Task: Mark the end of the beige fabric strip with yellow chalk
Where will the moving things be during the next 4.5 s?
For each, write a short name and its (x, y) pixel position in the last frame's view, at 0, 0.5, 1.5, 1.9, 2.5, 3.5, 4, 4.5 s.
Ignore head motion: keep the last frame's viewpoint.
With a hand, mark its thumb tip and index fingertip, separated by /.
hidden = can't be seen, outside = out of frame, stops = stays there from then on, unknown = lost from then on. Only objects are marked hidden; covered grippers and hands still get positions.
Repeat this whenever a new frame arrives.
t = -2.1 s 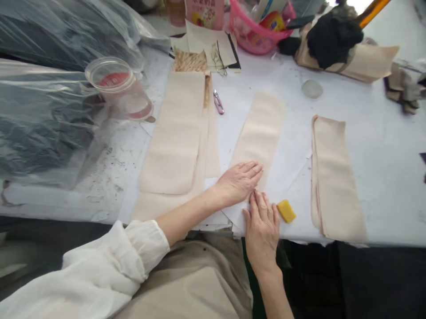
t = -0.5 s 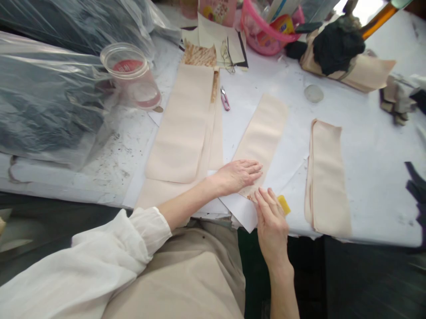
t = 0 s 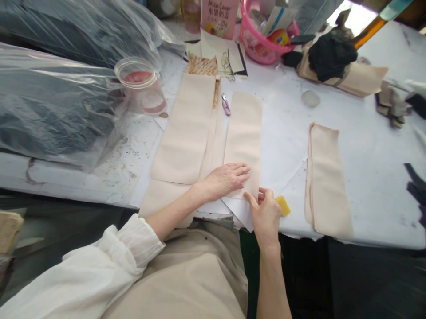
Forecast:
beige fabric strip: (243, 146) (249, 154) (239, 173) (239, 174) (239, 174) (239, 176) stops
left hand: (241, 186)/(248, 176) (240, 205)/(226, 215) (237, 232)/(232, 256) (241, 237)/(235, 258) (242, 240)/(228, 269) (240, 246)/(233, 284) (245, 248)/(233, 285) (243, 256)/(242, 279)
right hand: (250, 187)/(256, 191) (250, 198)/(251, 212) (238, 230)/(237, 243) (238, 235)/(235, 249) (238, 239)/(232, 252) (239, 243)/(233, 256) (240, 244)/(235, 258) (244, 245)/(240, 260)

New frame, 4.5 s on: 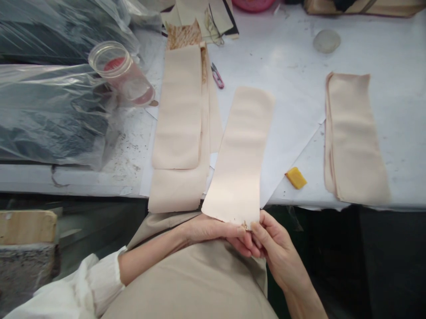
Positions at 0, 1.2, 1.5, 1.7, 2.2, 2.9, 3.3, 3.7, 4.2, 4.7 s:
beige fabric strip: (242, 152) (261, 118) (267, 116) stops
left hand: (251, 231)/(253, 252) (257, 161)/(247, 158) (237, 152)/(231, 134) (242, 146)/(235, 152) (242, 153)/(244, 143) stops
right hand: (253, 221)/(251, 235) (258, 169)/(260, 173) (254, 163)/(254, 165) (248, 164)/(247, 172) (248, 168)/(241, 166) (248, 174)/(239, 171) (250, 174)/(243, 160) (250, 174)/(235, 160) (253, 175)/(241, 168) (252, 175)/(242, 167)

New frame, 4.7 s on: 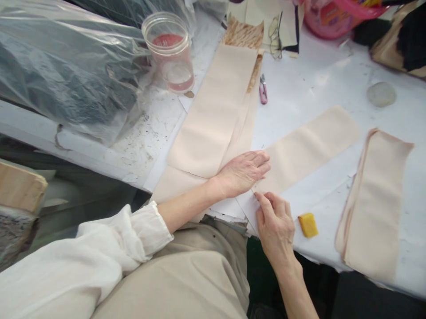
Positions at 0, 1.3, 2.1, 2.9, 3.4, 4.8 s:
yellow chalk block: (308, 225) (275, 194) (281, 207) (271, 199) (278, 201) (287, 219)
left hand: (262, 176)/(267, 168) (280, 169)/(284, 163) (284, 171)/(291, 158) (284, 171)/(291, 160) (284, 169)/(290, 158) (285, 172)/(292, 161)
right hand: (264, 204)/(255, 192) (269, 192)/(270, 181) (276, 201)/(296, 187) (267, 192)/(270, 190) (276, 194)/(280, 192) (276, 207)/(283, 209)

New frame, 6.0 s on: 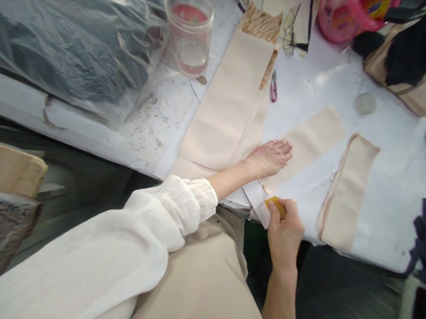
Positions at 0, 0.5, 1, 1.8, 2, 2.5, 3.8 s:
yellow chalk block: (276, 207) (268, 201) (268, 196) (273, 190) (271, 204) (269, 203) (270, 192)
right hand: (275, 199)/(276, 203) (269, 200)/(268, 207) (270, 197)/(268, 202) (273, 185)/(272, 188) (272, 197)/(272, 202) (270, 197)/(271, 200) (269, 186)/(265, 189)

